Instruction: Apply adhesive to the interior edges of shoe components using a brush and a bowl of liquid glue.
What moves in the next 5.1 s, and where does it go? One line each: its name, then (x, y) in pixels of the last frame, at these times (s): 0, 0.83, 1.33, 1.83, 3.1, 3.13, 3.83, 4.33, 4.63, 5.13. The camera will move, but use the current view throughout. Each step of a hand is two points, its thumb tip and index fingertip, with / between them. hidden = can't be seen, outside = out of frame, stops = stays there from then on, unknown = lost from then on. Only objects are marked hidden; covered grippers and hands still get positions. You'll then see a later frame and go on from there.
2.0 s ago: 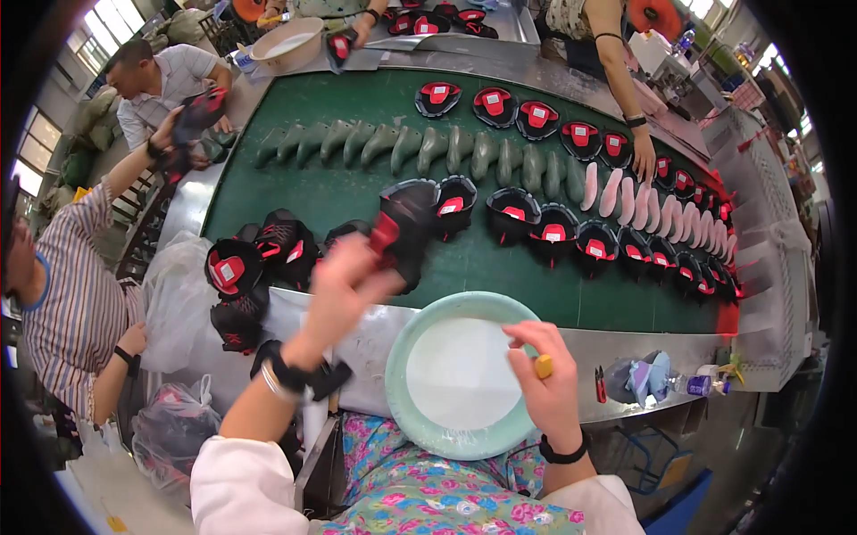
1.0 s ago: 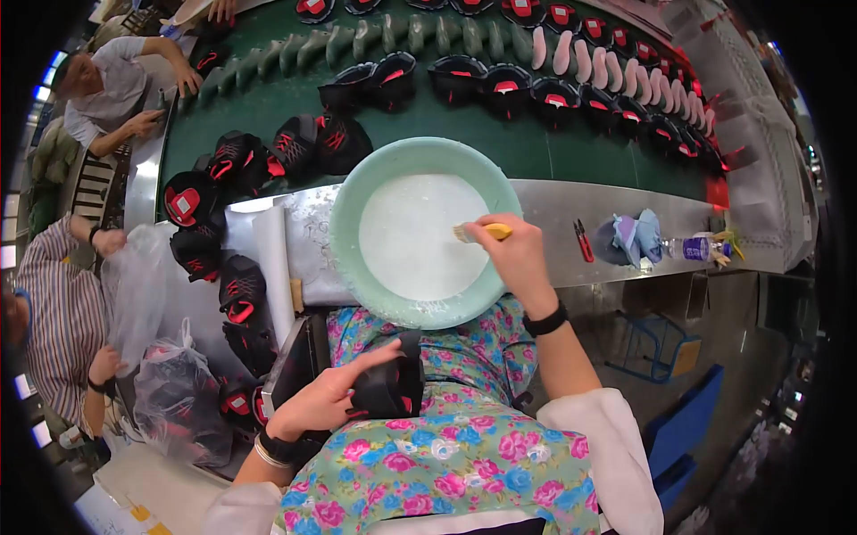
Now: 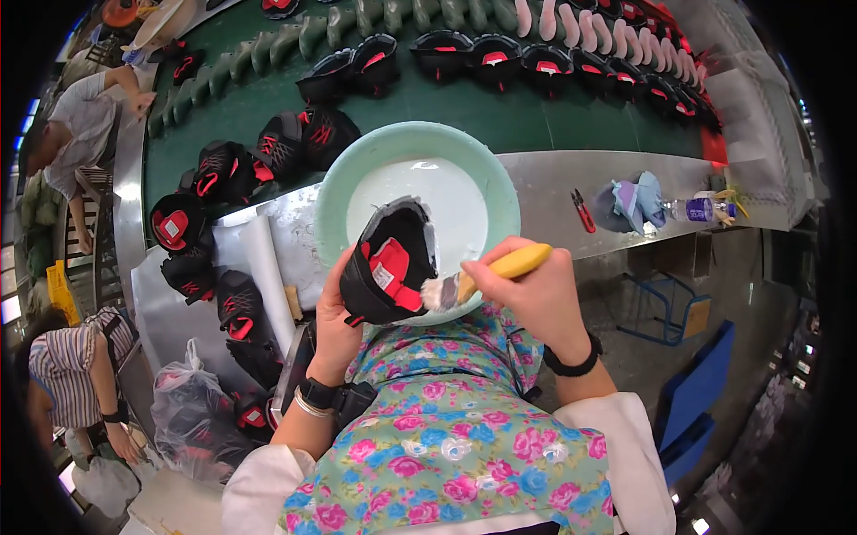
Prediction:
yellow-handled glue brush: (487, 273) (430, 263) (537, 234) (497, 206) (493, 198) (493, 194) (369, 341) (440, 230) (419, 232) (412, 242)
black and red shoe upper: (391, 263) (420, 324) (265, 143) (263, 98) stops
black and red shoe upper: (328, 136) (328, 136) (328, 136) (328, 136) (307, 123) (300, 125) (291, 278) (349, 400) (333, 347) (351, 298)
left hand: (377, 293)/(352, 242) (386, 289)/(419, 270) (258, 163)/(249, 148) (343, 157)/(331, 109) (306, 142)/(303, 121) (295, 133)/(292, 120) (323, 323)/(279, 236) (351, 404)/(357, 367) (319, 365)/(320, 321) (330, 319)/(331, 278)
right hand: (471, 270)/(485, 273) (420, 289)/(414, 271) (537, 215)/(544, 227) (495, 192)/(503, 200) (479, 166)/(479, 184) (481, 164)/(478, 182) (353, 348)/(317, 310) (424, 230)/(434, 227) (412, 239)/(416, 226) (403, 249)/(409, 234)

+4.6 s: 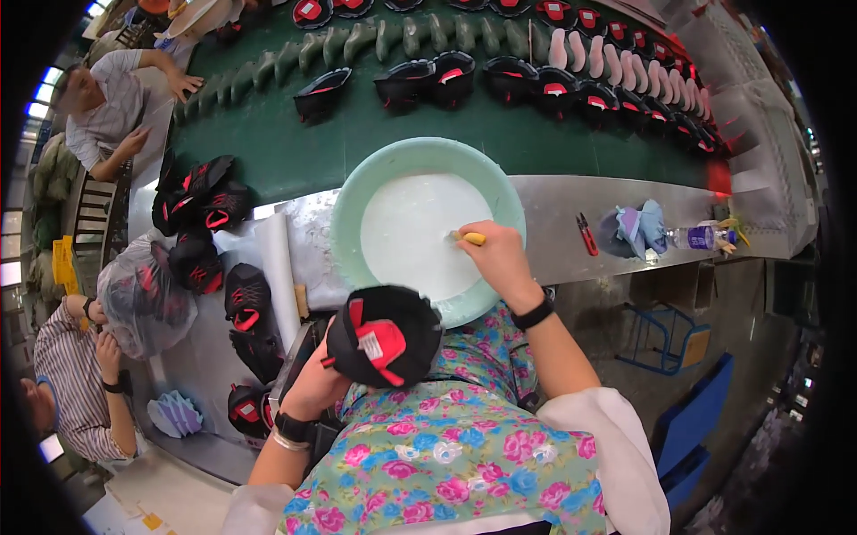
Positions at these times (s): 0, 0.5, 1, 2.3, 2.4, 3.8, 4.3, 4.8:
yellow-handled glue brush: (467, 238) (477, 240) (480, 281) (495, 223) (498, 220) (381, 338) (431, 242) (398, 238)
black and red shoe upper: (383, 337) (410, 288) (396, 257) (283, 107) stops
black and red shoe upper: (226, 205) (226, 205) (226, 205) (226, 205) (226, 205) (338, 299) (348, 364) (371, 296)
left hand: (361, 357)/(363, 314) (381, 310)/(382, 271) (373, 293)/(358, 245) (282, 153)/(271, 141) (279, 156)/(266, 137) (344, 350)/(295, 276) (320, 380)/(323, 332) (337, 311)/(347, 282)
right hand: (460, 243)/(464, 233) (469, 246)/(475, 234) (465, 277)/(479, 279) (491, 201)/(499, 213) (496, 200)/(500, 212) (357, 342)/(348, 313) (421, 244)/(428, 238) (391, 248)/(392, 233)

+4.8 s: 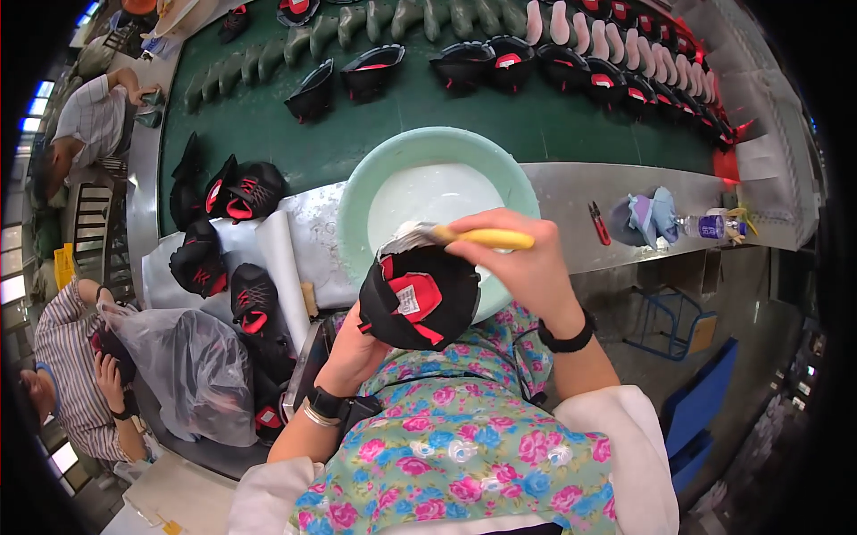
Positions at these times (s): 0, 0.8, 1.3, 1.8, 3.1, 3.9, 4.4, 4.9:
yellow-handled glue brush: (469, 237) (499, 232) (452, 260) (537, 239) (497, 316) (452, 229) (456, 235) (456, 306)
black and red shoe upper: (419, 290) (414, 288) (433, 323) (273, 155) (287, 93) stops
black and red shoe upper: (254, 191) (254, 191) (254, 191) (254, 191) (475, 210) (387, 353) (401, 285) (376, 257)
left hand: (391, 310)/(396, 277) (371, 292)/(388, 277) (407, 294)/(435, 292) (278, 181)/(271, 167) (334, 281)/(321, 205) (347, 375)/(344, 319) (356, 299)/(367, 263) (347, 292)/(329, 241)
right hand: (462, 247)/(462, 232) (484, 235)/(489, 228) (436, 287)/(436, 272) (527, 222)/(536, 233) (433, 352)/(419, 306) (443, 234)/(451, 228) (444, 246)/(447, 230) (435, 298)/(447, 297)

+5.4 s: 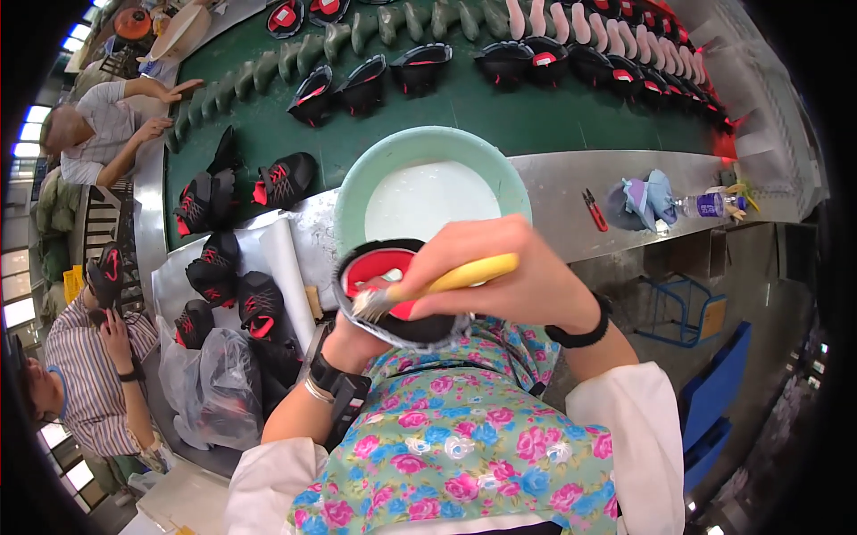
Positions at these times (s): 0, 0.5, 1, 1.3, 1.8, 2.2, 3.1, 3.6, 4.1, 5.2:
yellow-handled glue brush: (437, 282) (501, 234) (508, 212) (511, 194) (475, 176) (389, 269) (444, 233) (444, 235) (447, 279) (479, 235)
black and red shoe upper: (399, 294) (365, 295) (311, 216) (272, 129) (278, 114) stops
black and red shoe upper: (284, 181) (284, 181) (284, 181) (284, 181) (267, 172) (318, 216) (357, 339) (383, 287) (363, 262) (224, 173)
left hand: (367, 269)/(410, 260) (338, 286)/(359, 260) (282, 231)/(293, 214) (270, 155)/(261, 152) (289, 193)/(272, 160) (282, 236)/(320, 202) (339, 361)/(337, 314) (358, 310)/(359, 271) (343, 300)/(326, 255) (223, 197)/(214, 185)
right hand: (428, 296)/(426, 278) (472, 227)/(484, 232) (496, 196)/(507, 210) (505, 175)/(512, 188) (456, 160)/(452, 173) (368, 287)/(359, 247) (440, 239)/(444, 231) (435, 245)/(438, 234) (431, 273)/(446, 278) (476, 215)/(486, 228)

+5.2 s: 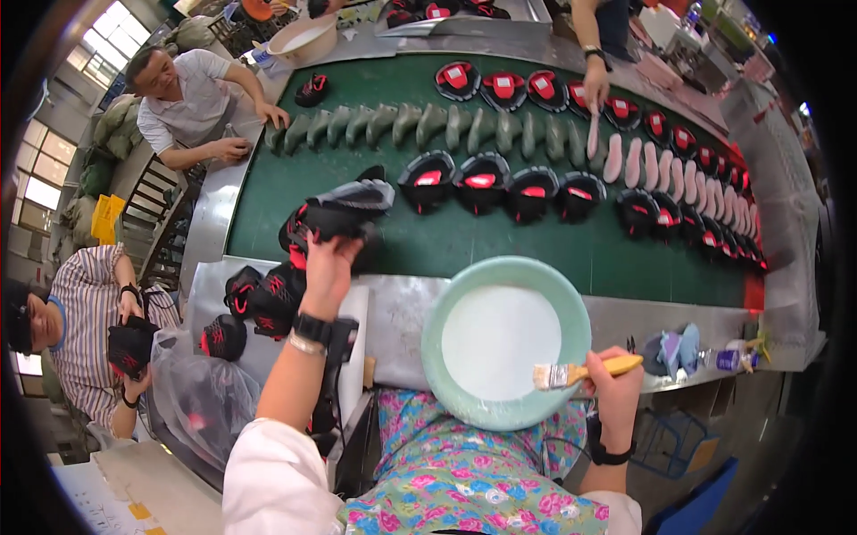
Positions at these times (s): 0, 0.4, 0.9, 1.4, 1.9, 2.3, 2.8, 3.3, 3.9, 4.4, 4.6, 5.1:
yellow-handled glue brush: (587, 370) (561, 343) (549, 341) (513, 365) (484, 422) (545, 366) (528, 350) (535, 385) (556, 380) (529, 401) (558, 387) (532, 344)
black and red shoe upper: (348, 211) (328, 177) (355, 176) stops
black and red shoe upper: (371, 177) (371, 177) (359, 193) (388, 271) (447, 427) (439, 482) (455, 408) (496, 410) (478, 413) (433, 424) (313, 275) (310, 168)
left hand: (339, 235)/(331, 218) (344, 194)/(338, 195) (362, 217)/(358, 208) (436, 319)/(428, 311) (420, 399)/(400, 331) (408, 487)/(428, 470) (407, 403)/(406, 366) (427, 392)/(429, 352) (405, 359)/(422, 356) (414, 364)/(427, 368) (326, 293)/(331, 279) (308, 198)/(309, 195)
right hand: (591, 355)/(593, 366) (566, 332)/(571, 341) (549, 326)/(553, 335) (489, 352)/(487, 323) (458, 441)/(457, 401) (530, 360)/(538, 353) (522, 357)/(528, 344) (526, 382)/(536, 382) (539, 380)/(547, 375) (526, 392)/(533, 398) (560, 375)/(564, 384) (532, 331)/(537, 340)

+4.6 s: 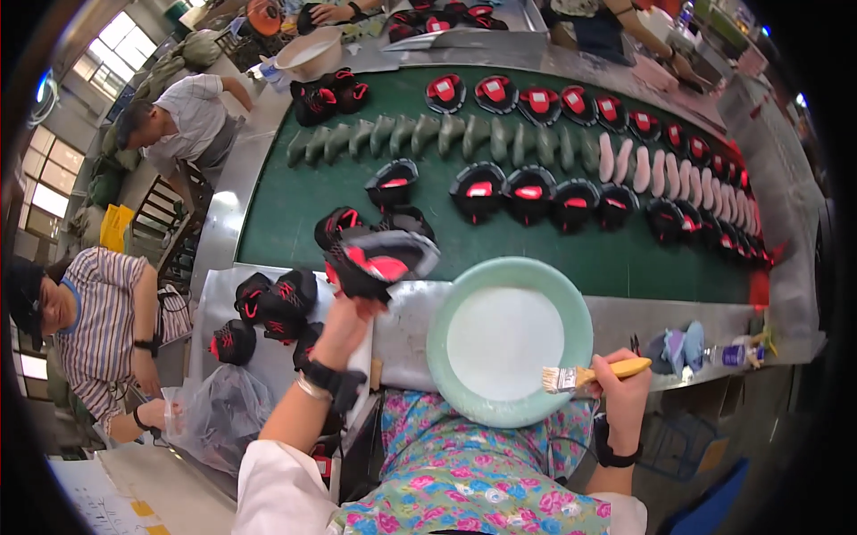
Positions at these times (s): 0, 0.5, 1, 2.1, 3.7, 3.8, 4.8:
yellow-handled glue brush: (595, 373) (567, 335) (555, 331) (544, 334) hidden hidden (624, 419)
black and red shoe upper: (391, 183) (391, 183) (395, 174) (416, 179) hidden hidden hidden
black and red shoe upper: (382, 261) (345, 168) (341, 153) (341, 153) hidden hidden hidden
left hand: (360, 293)/(366, 279) (332, 202)/(331, 200) (393, 201)/(395, 191) (423, 262)/(421, 222) (439, 356)/(453, 297) (444, 356)/(458, 302) (558, 426)/(586, 408)
right hand: (596, 361)/(600, 370) (567, 323)/(572, 331) (553, 321)/(560, 328) (541, 324)/(548, 331) (455, 380)/(459, 342) (447, 388)/(456, 347) (628, 422)/(615, 412)

